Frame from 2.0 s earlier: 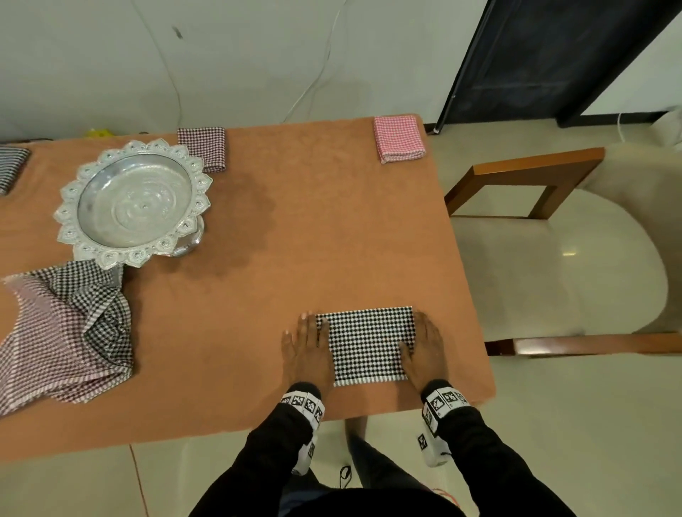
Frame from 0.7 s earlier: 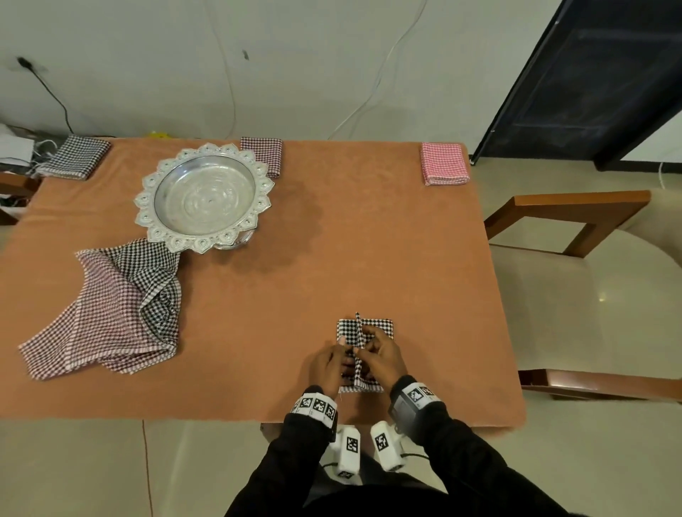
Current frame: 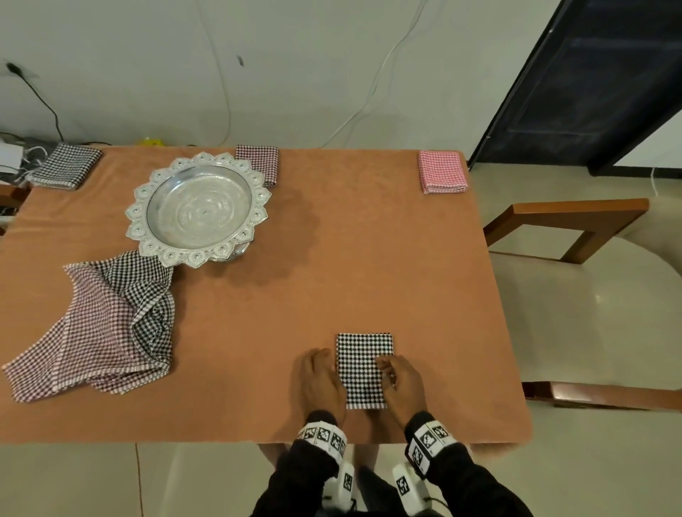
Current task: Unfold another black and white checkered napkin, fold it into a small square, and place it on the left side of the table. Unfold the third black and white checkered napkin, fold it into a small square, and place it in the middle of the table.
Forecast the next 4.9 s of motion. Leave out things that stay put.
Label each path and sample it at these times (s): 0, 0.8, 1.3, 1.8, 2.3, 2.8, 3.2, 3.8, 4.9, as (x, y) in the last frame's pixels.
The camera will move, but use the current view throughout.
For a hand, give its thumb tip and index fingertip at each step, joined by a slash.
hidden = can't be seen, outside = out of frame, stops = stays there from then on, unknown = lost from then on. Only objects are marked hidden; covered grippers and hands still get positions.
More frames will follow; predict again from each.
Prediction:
black and white checkered napkin: (364, 370) (362, 360) (366, 370) (366, 371) (321, 406) (126, 420) outside outside outside
black and white checkered napkin: (149, 304) (149, 304) (149, 304) (149, 304) (149, 304) (149, 304) (149, 304) (149, 304) (131, 283)
left hand: (331, 370)/(329, 354) (354, 365)/(338, 334) (344, 365)/(322, 342) (354, 392)/(337, 384) (302, 421)/(299, 431) (86, 461)/(88, 445) outside outside (93, 370)/(90, 338)
right hand: (385, 377)/(377, 361) (363, 364)/(386, 337) (386, 376)/(399, 348) (382, 381)/(391, 375) (338, 410)/(337, 395) (145, 415)/(153, 390) (1, 366)/(12, 353) outside (158, 306)/(147, 309)

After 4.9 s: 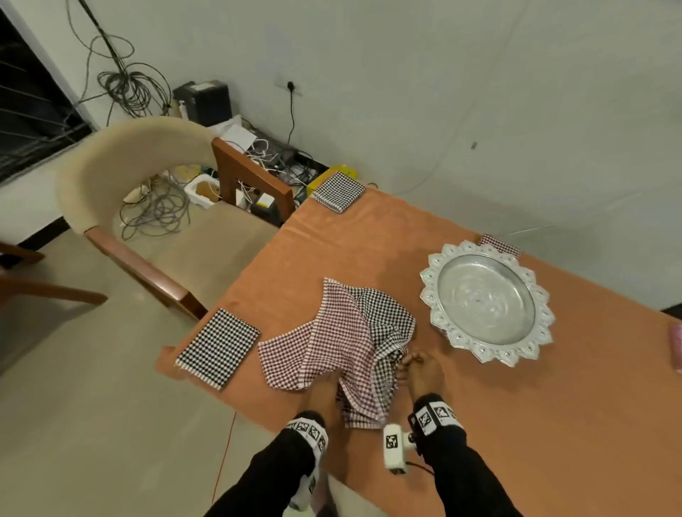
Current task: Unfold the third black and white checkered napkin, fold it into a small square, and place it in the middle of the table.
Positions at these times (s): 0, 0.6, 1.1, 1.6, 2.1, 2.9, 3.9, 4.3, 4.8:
black and white checkered napkin: (389, 330) (376, 342) (483, 459) (530, 454) outside outside outside outside outside
maroon and white checkered napkin: (332, 345) (307, 340) (314, 316) stops
left hand: (340, 396)/(341, 363) (331, 385)/(329, 363) (350, 388)/(351, 353) (582, 513)/(555, 447) outside outside (563, 512)/(563, 506) (496, 433)/(472, 398) outside/(442, 511)
right hand: (414, 368)/(404, 367) (395, 351)/(390, 338) (526, 463)/(521, 451) (591, 506)/(570, 475) outside outside outside outside outside

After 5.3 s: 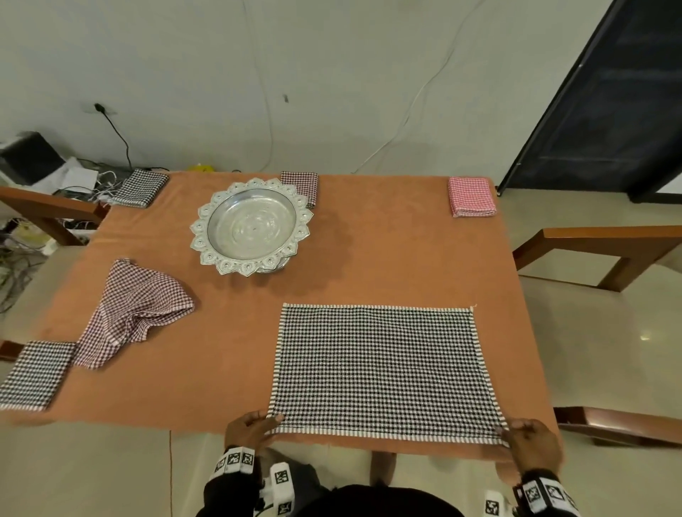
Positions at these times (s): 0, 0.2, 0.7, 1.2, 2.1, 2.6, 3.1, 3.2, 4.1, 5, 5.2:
left hand: (281, 425)/(270, 422) (277, 424)/(269, 425) (284, 379)/(276, 372) (346, 339)/(340, 313) (306, 331)/(289, 307) (332, 361)/(325, 332) (348, 386)/(341, 355) (347, 387)/(337, 357) (301, 383)/(288, 354) (299, 311)/(296, 306) (296, 309)/(294, 312)
right hand: (497, 435)/(509, 436) (493, 434)/(501, 438) (467, 398)/(479, 395) (346, 333)/(351, 310) (445, 334)/(465, 311) (393, 368)/(408, 344) (352, 385)/(365, 358) (352, 385)/(365, 357) (462, 392)/(481, 366) (465, 313)/(465, 304) (461, 309)/(465, 313)

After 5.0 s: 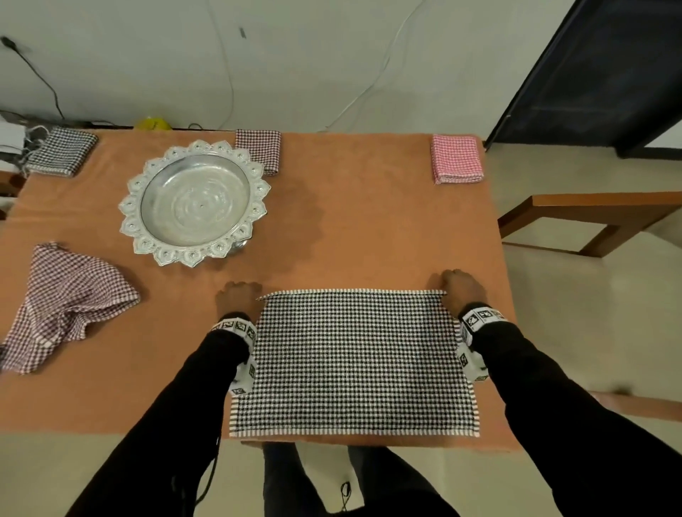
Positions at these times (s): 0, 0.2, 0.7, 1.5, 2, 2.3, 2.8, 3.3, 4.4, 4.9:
black and white checkered napkin: (355, 361) (353, 361) (353, 396) (351, 400) (352, 400) (352, 398) stops
left hand: (262, 299)/(259, 292) (258, 298)/(256, 301) (235, 371)/(230, 369) (243, 425)/(232, 425) (238, 424)/(229, 428) (277, 406)/(272, 388) (324, 389)/(319, 358) (274, 391)/(249, 361) (336, 428)/(340, 384) (327, 441)/(340, 395)
right hand: (445, 294)/(445, 284) (441, 292)/(445, 295) (478, 365)/(483, 370) (480, 436)/(483, 433) (477, 433)/(483, 434) (434, 408)/(435, 403) (327, 392)/(335, 360) (414, 389)/(433, 357) (463, 376)/(462, 357) (463, 375)/(471, 373)

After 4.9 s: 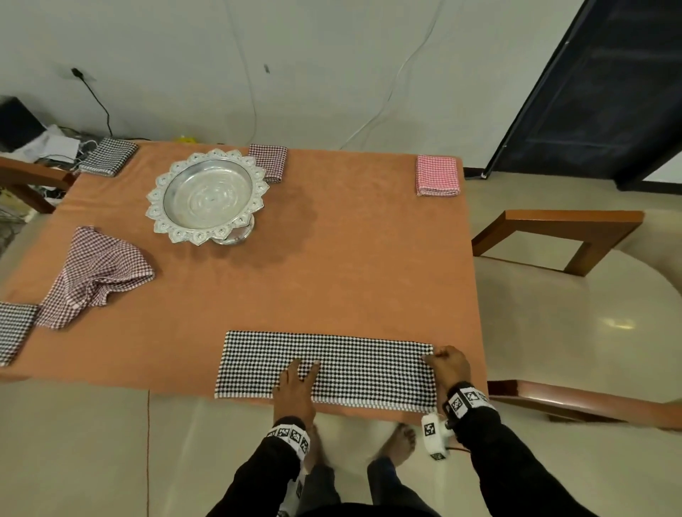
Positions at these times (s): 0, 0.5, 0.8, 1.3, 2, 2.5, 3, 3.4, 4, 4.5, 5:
black and white checkered napkin: (328, 370) (323, 368) (287, 365) (273, 361) (273, 365) (322, 358) (344, 352) (353, 355) stops
left hand: (298, 407)/(315, 370) (312, 392)/(303, 355) (281, 352)/(285, 351) (240, 364)/(233, 360) (229, 360)/(218, 361) (281, 356)/(273, 353) (316, 343)/(320, 320) (322, 350)/(314, 320) (325, 350)/(314, 319) (330, 388)/(340, 359) (333, 369)/(333, 354)
right hand: (425, 358)/(432, 358) (423, 368)/(420, 359) (326, 353)/(328, 345) (262, 367)/(256, 364) (318, 375)/(323, 370) (371, 370)/(376, 365) (367, 359)/(371, 340) (324, 355)/(336, 328) (376, 352)/(396, 326) (401, 376)/(406, 358) (391, 366)/(405, 359)

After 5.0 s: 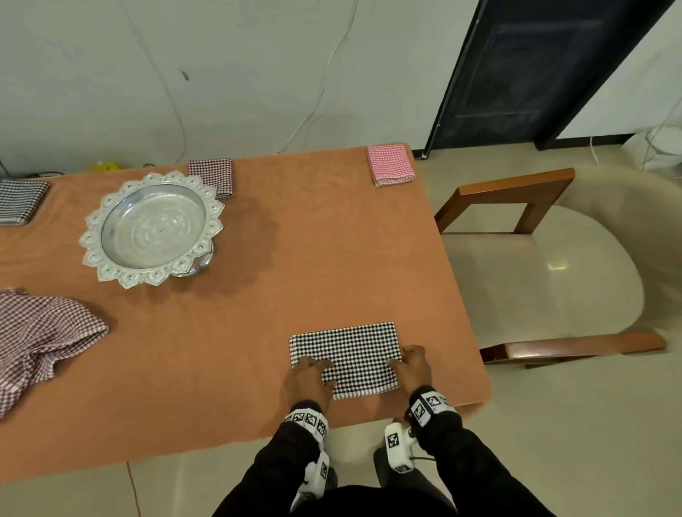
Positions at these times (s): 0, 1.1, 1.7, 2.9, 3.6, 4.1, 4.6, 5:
black and white checkered napkin: (347, 360) (314, 366) (312, 360) (320, 366) (286, 388) (161, 397) (166, 404) (161, 411)
left hand: (334, 380)/(330, 365) (300, 382)/(292, 376) (310, 362)/(299, 333) (309, 381)/(293, 382) (274, 395)/(263, 400) (131, 414)/(132, 404) (145, 433)/(139, 424) (110, 447)/(100, 435)
right hand: (391, 362)/(402, 351) (328, 384)/(322, 359) (310, 358)/(316, 331) (341, 384)/(354, 351) (306, 406)/(308, 367) (190, 393)/(192, 376) (196, 398)/(198, 393) (183, 370)/(190, 376)

